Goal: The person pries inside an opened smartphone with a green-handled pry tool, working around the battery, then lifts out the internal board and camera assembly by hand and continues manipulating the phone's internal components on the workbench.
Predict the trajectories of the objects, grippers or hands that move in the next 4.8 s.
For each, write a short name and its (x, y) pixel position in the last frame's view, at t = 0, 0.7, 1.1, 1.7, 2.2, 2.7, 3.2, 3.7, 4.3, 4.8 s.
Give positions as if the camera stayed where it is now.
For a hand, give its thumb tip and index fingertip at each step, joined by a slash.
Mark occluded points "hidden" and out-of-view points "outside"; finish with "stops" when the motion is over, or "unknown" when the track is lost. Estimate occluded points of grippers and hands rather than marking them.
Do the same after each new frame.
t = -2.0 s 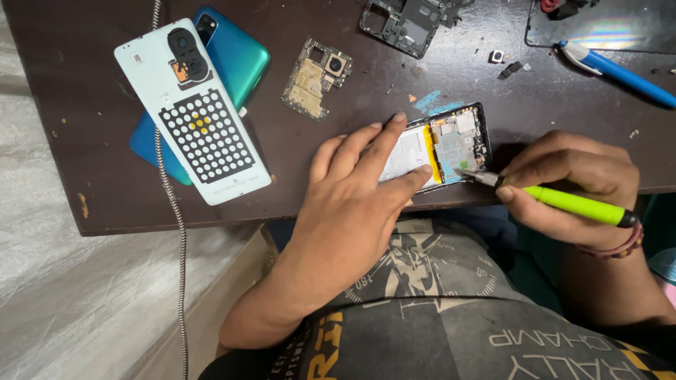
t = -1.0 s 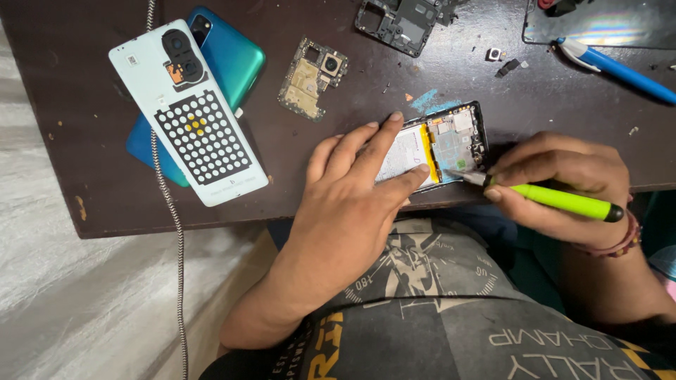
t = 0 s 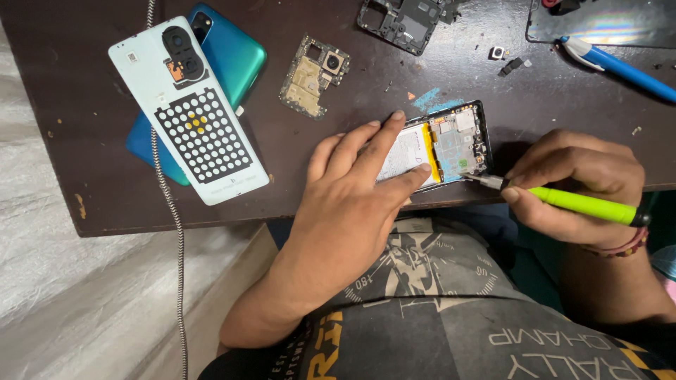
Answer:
opened smartphone with battery: (415, 154) (500, 168) (581, 214) (599, 204) (589, 188) (593, 132) (623, 58) outside outside (603, 58)
green-handled pry tool: (562, 198) (642, 206) outside outside outside outside outside outside outside outside
left hand: (405, 200)/(426, 171) (485, 212)/(510, 182) (558, 258)/(585, 233) (579, 247)/(605, 221) (568, 232)/(597, 201) (567, 187)/(569, 116) (586, 113)/(597, 22) (604, 65)/(655, 19) (583, 49)/(616, 2) (575, 72)/(564, 43)
right hand: (512, 191)/(529, 186) (587, 197)/(603, 192) (651, 241)/(668, 240) (666, 228)/outside (657, 215)/outside outside outside outside outside outside

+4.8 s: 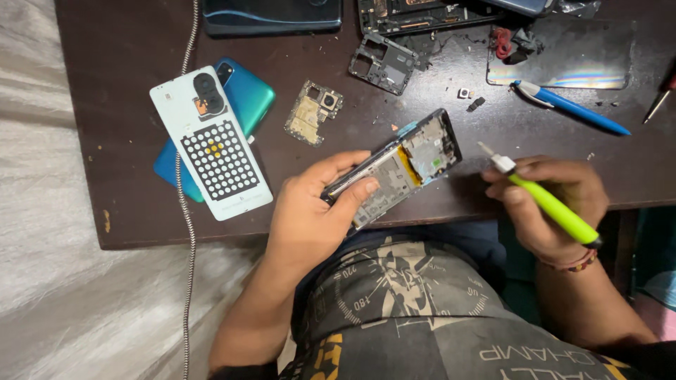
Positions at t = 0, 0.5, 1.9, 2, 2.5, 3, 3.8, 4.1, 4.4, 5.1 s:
opened smartphone with battery: (394, 171) (426, 172) (369, 172) (367, 168) (382, 171) (369, 220) (292, 212) (245, 216) (249, 217) (282, 234)
green-handled pry tool: (543, 197) (546, 172) (490, 186) (486, 184) (506, 183) (488, 193) (470, 261) (391, 266) (397, 182) (488, 176)
left hand: (372, 182)/(369, 158) (375, 212)/(369, 193) (360, 222)/(389, 191) (373, 231)/(413, 210) (333, 212)/(353, 183) (325, 247)/(320, 211) (277, 236)/(261, 198) (229, 244)/(201, 209) (234, 248)/(206, 211) (268, 252)/(255, 215)
right hand: (518, 186)/(530, 170) (500, 182)/(532, 161) (445, 192)/(476, 186) (442, 190)/(475, 187) (459, 191)/(491, 176) (472, 191)/(471, 186) (441, 291)/(442, 255) (380, 303)/(368, 276) (379, 196)/(372, 184) (476, 173)/(458, 175)

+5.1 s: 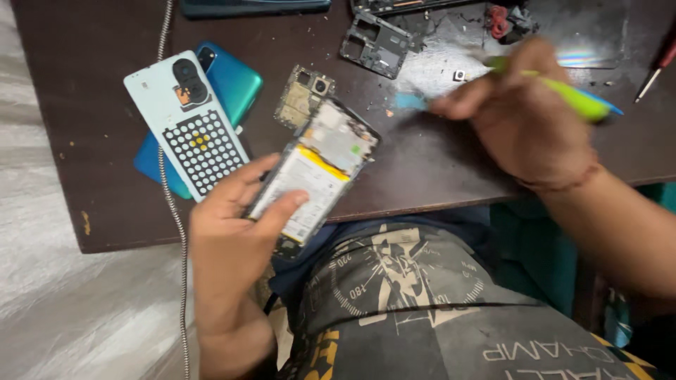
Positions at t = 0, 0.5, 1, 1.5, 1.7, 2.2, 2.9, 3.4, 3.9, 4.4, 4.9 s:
opened smartphone with battery: (314, 175) (388, 165) (396, 169) (399, 170) (398, 169) (400, 169) (400, 169) (404, 169) (405, 171) stops
green-handled pry tool: (549, 87) (584, 153) (560, 170) (513, 199) (512, 199) (505, 208) (506, 207) (516, 190) (513, 192) (515, 199) (518, 204)
left hand: (301, 193)/(283, 156) (379, 177)/(363, 137) (380, 187)/(378, 142) (384, 187)/(380, 149) (382, 189)/(381, 151) (382, 187)/(383, 159) (384, 187)/(385, 163) (390, 196)/(387, 166) (400, 224)/(392, 183) stops
right hand: (537, 84)/(513, 93) (630, 156)/(560, 159) (545, 173)/(524, 174) (467, 201)/(480, 191) (467, 199)/(483, 191) (467, 205)/(482, 197) (467, 207)/(477, 198) (470, 195)/(483, 183) (469, 201)/(479, 188) (475, 209)/(482, 195) (479, 212)/(484, 200)

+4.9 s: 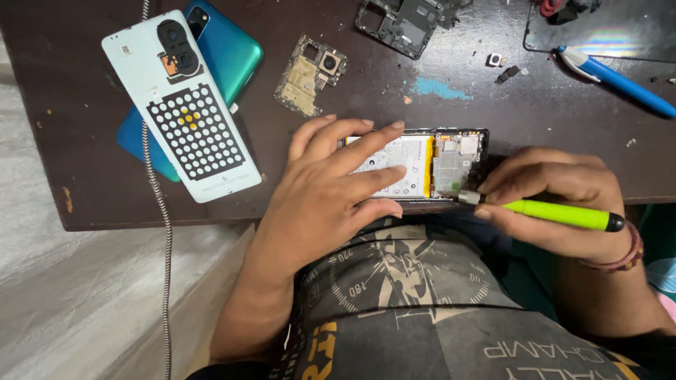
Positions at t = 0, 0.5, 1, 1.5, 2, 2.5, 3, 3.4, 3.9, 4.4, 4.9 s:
green-handled pry tool: (536, 208) (539, 210) (539, 210) (550, 207) (552, 206) (553, 204) (549, 208) (549, 204) (530, 206) (524, 210) (536, 212)
right hand: (490, 213)/(498, 200) (493, 215)/(502, 203) (490, 214)/(500, 203) (495, 207)/(511, 200) (496, 207)/(510, 197) (499, 205)/(513, 197) (494, 211)/(509, 201) (493, 205)/(508, 196) (484, 214)/(497, 202) (482, 218)/(490, 204) (487, 214)/(500, 204)

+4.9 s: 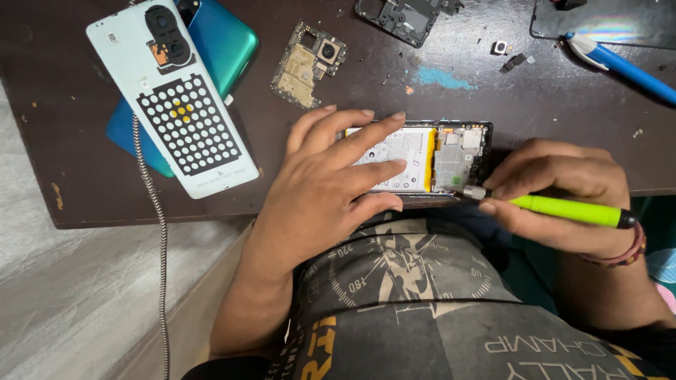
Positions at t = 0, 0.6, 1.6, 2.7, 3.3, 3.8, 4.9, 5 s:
green-handled pry tool: (544, 205) (543, 207) (532, 200) (531, 193) (528, 201) (524, 195) (537, 193) (535, 198)
right hand: (494, 207)/(508, 197) (492, 210)/(503, 198) (485, 201)/(495, 186) (482, 191)/(497, 174) (482, 199)/(496, 185) (478, 191)/(492, 177) (485, 180)/(506, 172) (485, 184)/(504, 176)

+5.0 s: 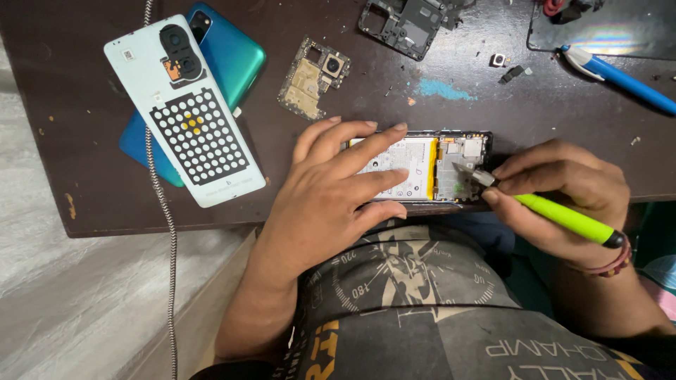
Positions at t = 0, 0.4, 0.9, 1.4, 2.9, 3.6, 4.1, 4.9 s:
opened smartphone with battery: (419, 169) (419, 169) (418, 169) (417, 168) (415, 174) (397, 142) (404, 154) (405, 153)
green-handled pry tool: (543, 206) (553, 205) (555, 200) (552, 202) (605, 188) (626, 180) (621, 194) (531, 187)
left hand: (403, 219)/(401, 179) (403, 219)/(401, 181) (402, 219)/(400, 181) (403, 220)/(401, 180) (386, 199)/(374, 164) (366, 180)/(360, 152) (392, 167)/(383, 127) (404, 197)/(391, 133)
right hand: (493, 192)/(512, 185) (498, 187)/(518, 184) (498, 177)/(526, 179) (496, 180)/(521, 181) (593, 183)/(595, 166) (644, 171)/(615, 165) (675, 165)/(598, 180) (476, 183)/(493, 170)

